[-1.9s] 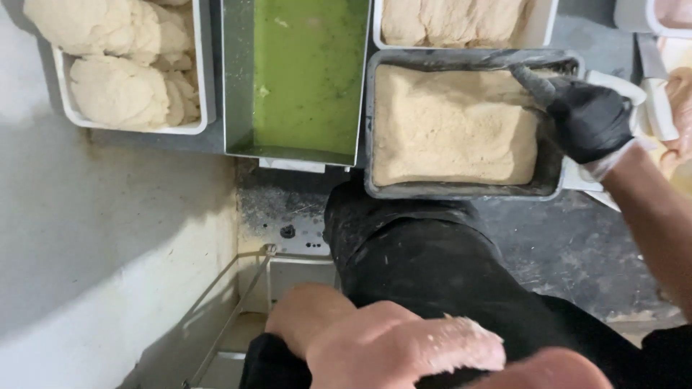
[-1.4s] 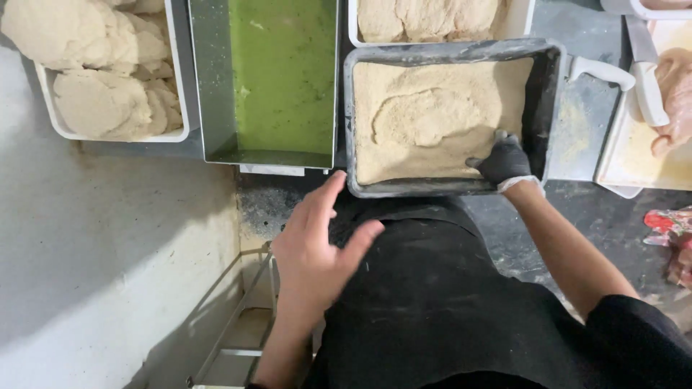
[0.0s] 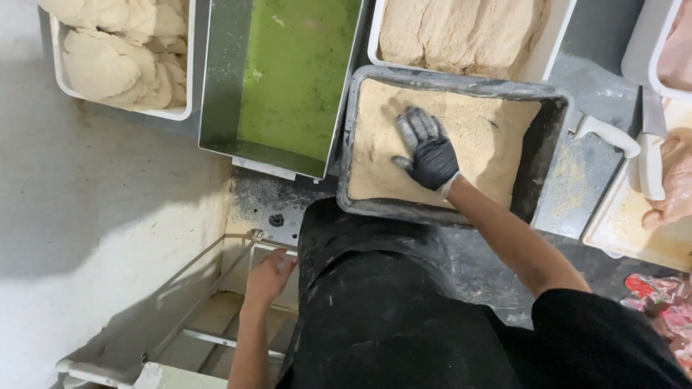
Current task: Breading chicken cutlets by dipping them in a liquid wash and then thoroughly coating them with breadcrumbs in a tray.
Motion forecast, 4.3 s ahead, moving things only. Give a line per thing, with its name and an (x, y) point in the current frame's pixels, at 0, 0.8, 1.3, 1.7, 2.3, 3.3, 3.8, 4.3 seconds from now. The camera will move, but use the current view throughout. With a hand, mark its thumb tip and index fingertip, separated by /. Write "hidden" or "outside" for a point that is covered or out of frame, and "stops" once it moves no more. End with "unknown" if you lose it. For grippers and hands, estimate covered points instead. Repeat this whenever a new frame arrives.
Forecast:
breaded chicken cutlet: hidden hidden hidden hidden (418, 150) outside outside hidden
left hand: (294, 259)/(286, 251) (294, 261)/(287, 251) (299, 256)/(293, 246) (292, 251)/(285, 241) (285, 224)/(278, 219) (408, 122)/(424, 82) outside outside
right hand: (386, 163)/(384, 123) (391, 150)/(386, 113) (417, 144)/(413, 108) (433, 141)/(429, 106) (446, 144)/(481, 121) outside outside unknown

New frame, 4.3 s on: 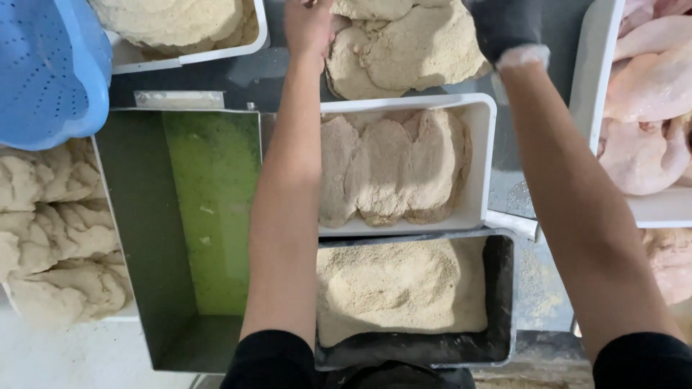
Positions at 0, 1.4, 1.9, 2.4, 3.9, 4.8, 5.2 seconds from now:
breaded chicken cutlet: (384, 171) (383, 158) (372, 212) (203, 357) (196, 308) (365, 332) (363, 311)
left hand: outside (368, 134)/(378, 133) (354, 212)/(361, 203) outside (163, 344)/(156, 347) outside/(371, 381) outside/(307, 377)

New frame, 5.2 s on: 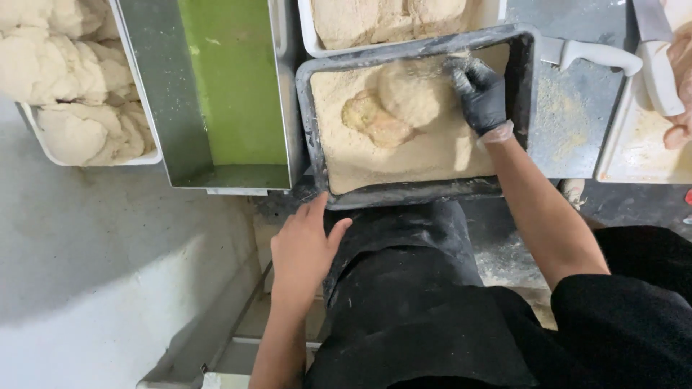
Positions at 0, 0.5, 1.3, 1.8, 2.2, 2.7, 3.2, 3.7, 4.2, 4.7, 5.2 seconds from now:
breaded chicken cutlet: (377, 119) hidden hidden hidden hidden (394, 112) (402, 114) (400, 128) (425, 153) (380, 134) hidden
left hand: (349, 218)/(323, 193) (321, 220)/(298, 208) (295, 222)/(272, 215) (294, 222)/(270, 215) (295, 219)/(272, 215) (284, 217)/(263, 209) (269, 210)/(253, 196) (254, 206)/(238, 192) (271, 211)/(252, 201) (281, 223)/(259, 216) (278, 231)/(256, 224)
right hand: (455, 68)/(449, 61) (344, 165)/(338, 149) (356, 143)/(343, 114) (372, 135)/(360, 98) (395, 118)/(386, 84) (433, 98)/(444, 83) (457, 102)/(468, 80) (465, 118)/(438, 112) (422, 157)/(447, 127) (404, 158)/(400, 132) (444, 76)/(439, 61)

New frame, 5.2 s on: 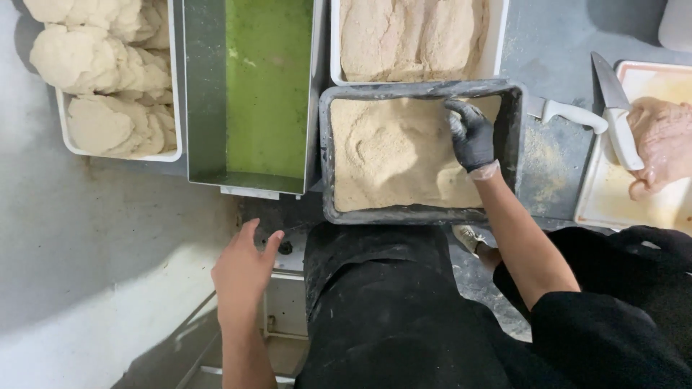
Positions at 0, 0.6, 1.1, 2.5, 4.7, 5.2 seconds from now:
left hand: (282, 231)/(259, 226) (284, 232)/(264, 221) (291, 230)/(270, 223) (295, 229)/(273, 227) (278, 182)/(268, 173) (269, 190)/(252, 201)
right hand: (443, 116)/(439, 103) (359, 155)/(356, 128) (354, 176)/(337, 152) (412, 144)/(404, 117) unknown

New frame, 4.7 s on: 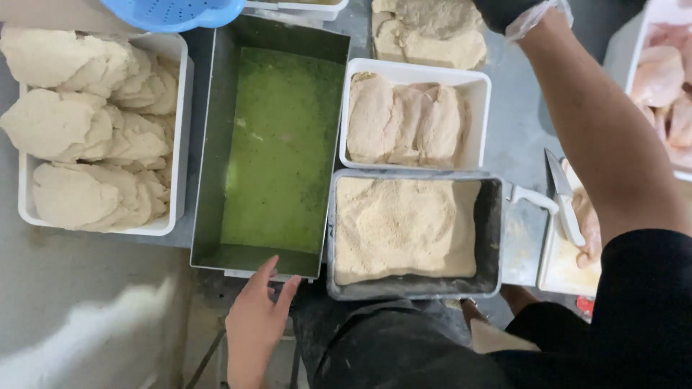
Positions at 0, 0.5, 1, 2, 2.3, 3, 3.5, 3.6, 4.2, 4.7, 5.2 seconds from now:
floured chicken cutlet: (440, 126) (440, 126) (440, 126) (458, 128) (422, 127) (268, 187) (272, 189) (276, 194) (269, 205) (276, 216) (323, 251)
left hand: (294, 275)/(275, 258) (279, 278)/(253, 285) (390, 172)/(369, 159) (464, 116)/(463, 102) (419, 132)/(424, 121) (255, 178)/(255, 170) (243, 152)/(243, 161) (243, 160)/(243, 170) (253, 215)/(244, 214) (264, 229)/(255, 231) (334, 292)/(332, 282)

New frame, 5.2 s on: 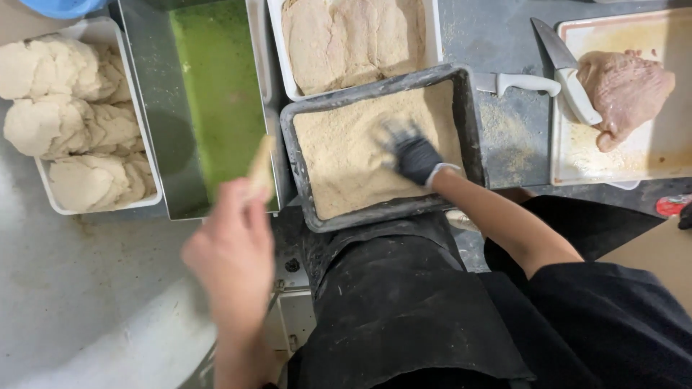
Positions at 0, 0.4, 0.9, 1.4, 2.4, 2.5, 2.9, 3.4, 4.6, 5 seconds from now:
floured chicken cutlet: (259, 170) (356, 153) (356, 153) hidden hidden hidden hidden (352, 159) hidden hidden
left hand: (265, 201)/(257, 190) (366, 238)/(346, 207) (313, 238)/(291, 219) (297, 245)/(278, 228) (290, 241)/(272, 229) (290, 242)/(271, 230) (294, 233)/(269, 208) (205, 354)/(219, 343) (249, 217)/(205, 220) (243, 214)/(195, 223)
right hand: (380, 165)/(375, 136) (428, 111)/(433, 90) (354, 139)/(346, 112) (345, 188)/(333, 157) (374, 165)/(360, 135) (381, 164)/(367, 134) (388, 145)/(390, 113) (412, 150)/(430, 142) (418, 126)/(434, 98) (321, 134)/(316, 119)

